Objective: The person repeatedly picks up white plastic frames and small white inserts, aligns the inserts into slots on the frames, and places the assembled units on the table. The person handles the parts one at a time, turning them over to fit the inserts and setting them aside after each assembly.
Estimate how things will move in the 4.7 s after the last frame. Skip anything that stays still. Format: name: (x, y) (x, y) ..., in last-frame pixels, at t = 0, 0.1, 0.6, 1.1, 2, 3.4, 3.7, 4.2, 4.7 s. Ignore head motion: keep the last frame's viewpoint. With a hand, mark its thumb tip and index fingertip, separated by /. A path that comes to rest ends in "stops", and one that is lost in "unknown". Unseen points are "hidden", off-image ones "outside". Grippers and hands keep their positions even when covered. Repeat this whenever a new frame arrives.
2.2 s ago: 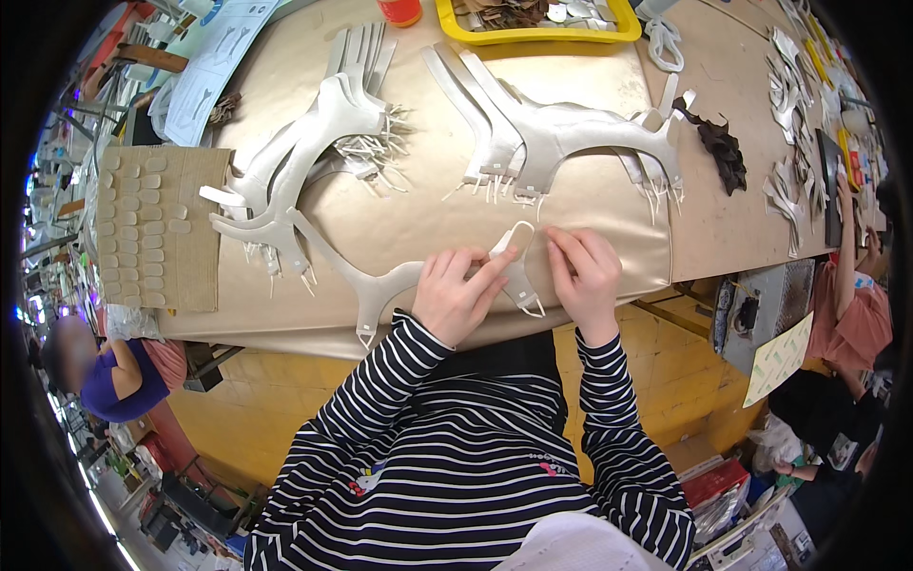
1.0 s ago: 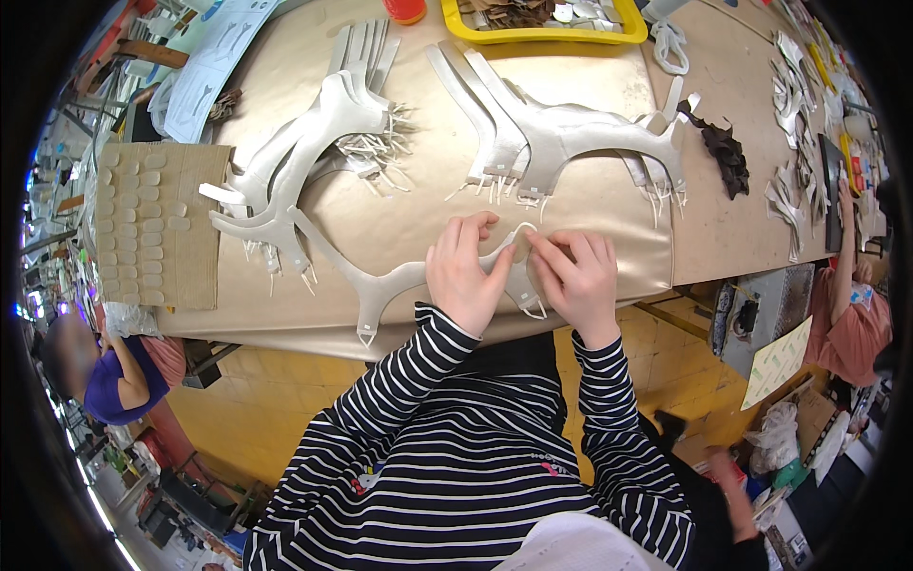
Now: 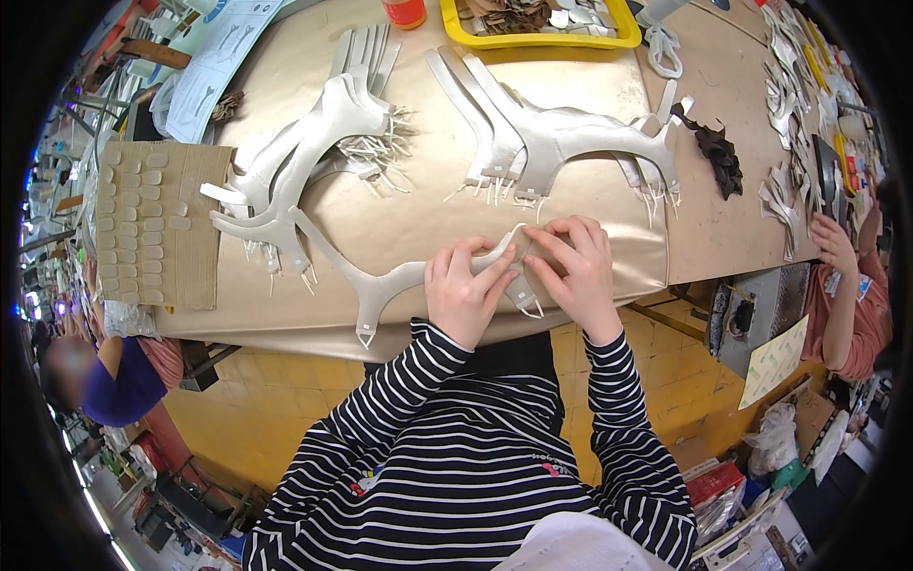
white plastic frame: (411, 274) (410, 273) (410, 274) (410, 274) (417, 269) (408, 288) (383, 305) stops
small oval insert: (519, 246) (519, 245) (519, 245) (520, 242) (518, 244) (522, 280) (514, 291) stops
left hand: (508, 274)/(512, 247) (506, 271)/(512, 248) (505, 272)/(513, 249) (505, 271)/(511, 245) (455, 289)/(452, 280) (497, 299)/(493, 259) (492, 287)/(494, 280) (495, 294)/(492, 288) (492, 291)/(488, 288)
right hand: (534, 259)/(531, 230) (534, 259)/(531, 230) (543, 250)/(532, 231) (549, 245)/(545, 228) (575, 265)/(574, 263) (519, 282)/(532, 247) (511, 298)/(514, 269) (510, 304)/(508, 297) (505, 301)/(503, 292)

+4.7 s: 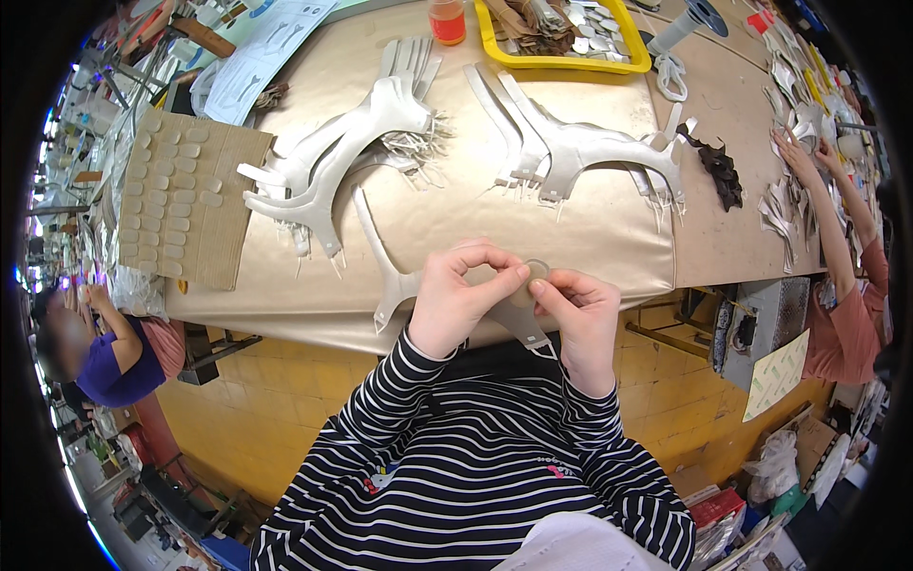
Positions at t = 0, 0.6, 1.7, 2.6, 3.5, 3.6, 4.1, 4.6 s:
white plastic frame: (415, 283) (439, 271) (485, 252) (473, 257) hidden hidden hidden hidden
white plastic frame: (606, 147) (606, 147) (627, 188) (466, 230) (457, 270) (459, 267) (458, 259) hidden
white plastic frame: hidden hidden (587, 139) (587, 139) (679, 193) (676, 197) (500, 285) (473, 279)
left hand: (518, 275)/(514, 273) (522, 266)/(522, 258) (499, 250)/(504, 232) (439, 254)/(428, 212) (448, 286)/(448, 257) (448, 283)/(448, 255) (392, 260)/(379, 226) (509, 269)/(508, 261)
right hand: (529, 285)/(528, 278) (524, 281)/(523, 270) (702, 231)/(704, 214) (560, 235)/(555, 211) (734, 264)/(736, 243) (741, 278)/(745, 255) (611, 281)/(598, 261) (555, 291)/(544, 271)

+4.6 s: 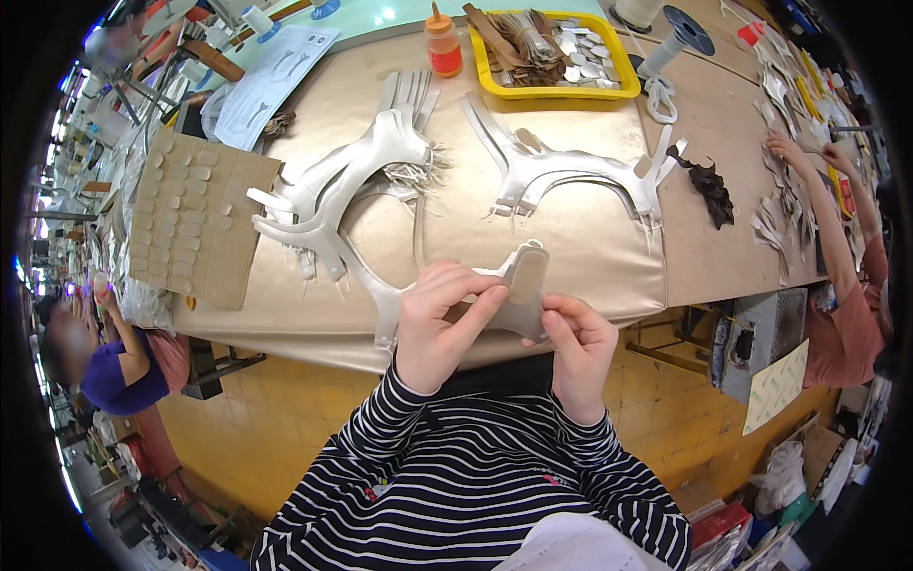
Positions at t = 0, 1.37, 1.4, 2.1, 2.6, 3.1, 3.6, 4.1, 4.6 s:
white plastic frame: (471, 303) (450, 283) (450, 282) hidden hidden hidden hidden hidden hidden
white plastic frame: (568, 163) (566, 162) (565, 161) (479, 285) (453, 282) stops
left hand: (501, 294)/(500, 286) (427, 309)/(427, 275) (426, 308)/(426, 276) (448, 298)/(454, 247) (412, 311)/(412, 275) (435, 313)/(440, 284) (422, 305)/(423, 273) (388, 298)/(387, 270) (400, 297)/(398, 269)
right hand: (546, 314)/(535, 295) (628, 191)/(647, 182) (628, 191)/(646, 183) (560, 302)/(563, 280) (527, 304)/(534, 284) (529, 297)/(534, 279) (646, 185)/(655, 170) (593, 188)/(609, 159) (588, 193)/(590, 173)

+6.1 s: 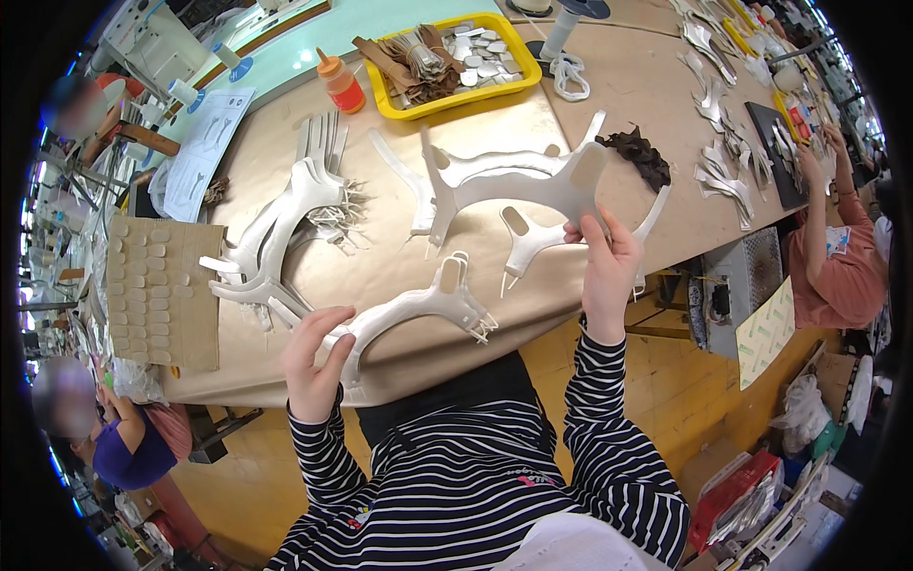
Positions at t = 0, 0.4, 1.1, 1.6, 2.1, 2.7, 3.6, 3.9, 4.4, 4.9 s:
white plastic frame: (502, 186) (436, 267) (388, 348) (394, 362) (398, 361) (401, 336) (394, 311) (396, 310) (395, 307) (388, 312)
white plastic frame: (511, 161) (511, 161) (511, 161) (511, 161) (511, 161) (511, 161) (500, 166) (551, 195) (517, 233) (517, 233)
white plastic frame: hidden hidden (459, 183) (459, 183) (459, 183) (459, 183) (459, 183) (459, 183) (460, 179) (332, 243)
left hand: (349, 338)/(347, 311) (389, 327)/(363, 273) (422, 347)/(418, 331) (429, 364)/(420, 351) (445, 353)/(436, 350) (391, 363)/(383, 323) (377, 338)/(366, 303) (380, 338)/(367, 301) (382, 333)/(372, 305) (393, 333)/(338, 291)
right hand: (582, 218)/(578, 200) (530, 292)/(517, 255) (461, 323)/(444, 305) (450, 324)/(436, 313) (457, 318)/(440, 311) (489, 268)/(482, 269) (566, 190)/(582, 165) (644, 238)/(653, 222) (561, 192)/(577, 178) (494, 254)/(493, 234)

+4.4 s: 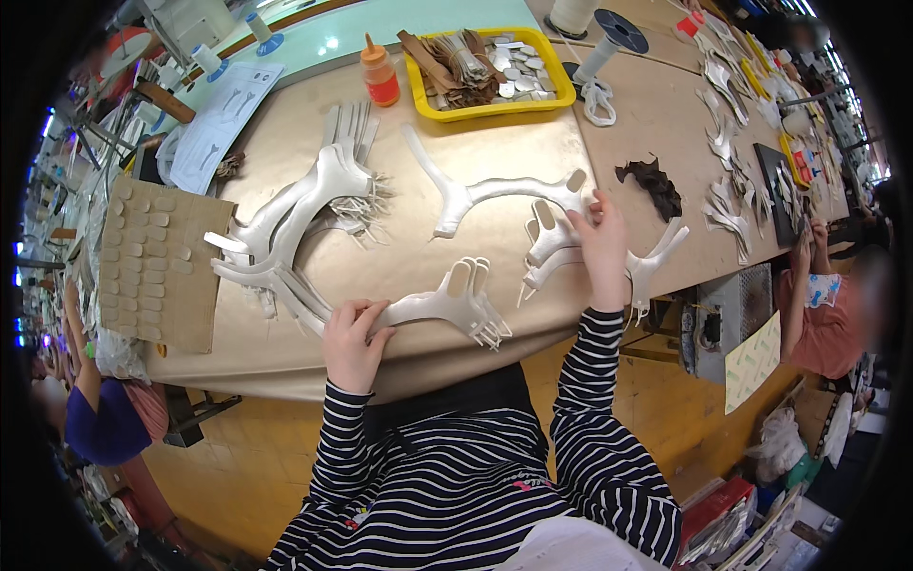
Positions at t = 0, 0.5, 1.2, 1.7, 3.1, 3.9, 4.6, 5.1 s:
white plastic frame: (502, 187) (411, 232) (408, 322) (402, 312) (557, 180) (542, 133) (540, 122) (543, 124)
left hand: (390, 331)/(383, 302) (401, 333)/(352, 284) (408, 354)/(393, 303) (391, 341)/(400, 314) (390, 321)/(392, 310) stops
right hand: (578, 211)/(594, 199) (524, 264)/(527, 244) (474, 335)/(495, 288) (451, 308)/(456, 281) (660, 139)/(671, 105) (549, 149)/(539, 92) (543, 151)/(547, 94) (605, 276)/(601, 245)

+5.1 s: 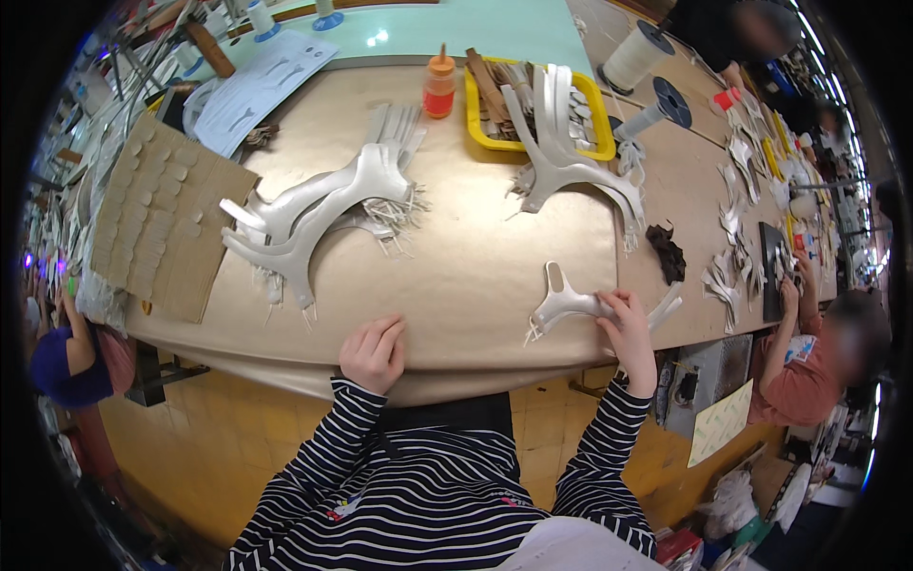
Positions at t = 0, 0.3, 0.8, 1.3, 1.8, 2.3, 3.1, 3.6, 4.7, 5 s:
white plastic frame: (596, 304) (590, 309) (600, 256) (579, 250) stops
white plastic frame: (331, 207) (331, 207) (331, 207) (332, 226) (402, 315) (398, 314) (383, 323) (388, 312) stops
small oval insert: hidden hidden hidden hidden (188, 230) (191, 217) (332, 294) (447, 360) (463, 301) (468, 295)
left hand: (393, 334)/(400, 322) (400, 332)/(405, 321) (363, 279)/(344, 245) (329, 262)/(313, 232) (387, 335)/(380, 301) (207, 212)/(190, 205) (324, 278)/(327, 283) (422, 347)/(446, 359) (445, 314)/(444, 309) (458, 303)/(449, 301)
right hand: (603, 324)/(606, 295) (602, 321)/(602, 305) (608, 269)/(603, 243) (559, 272)/(556, 234) (465, 322)/(452, 305) (446, 322)/(435, 306) (444, 329)/(438, 318) (458, 355)/(457, 356) (473, 308)/(468, 311) (477, 304)/(473, 310)

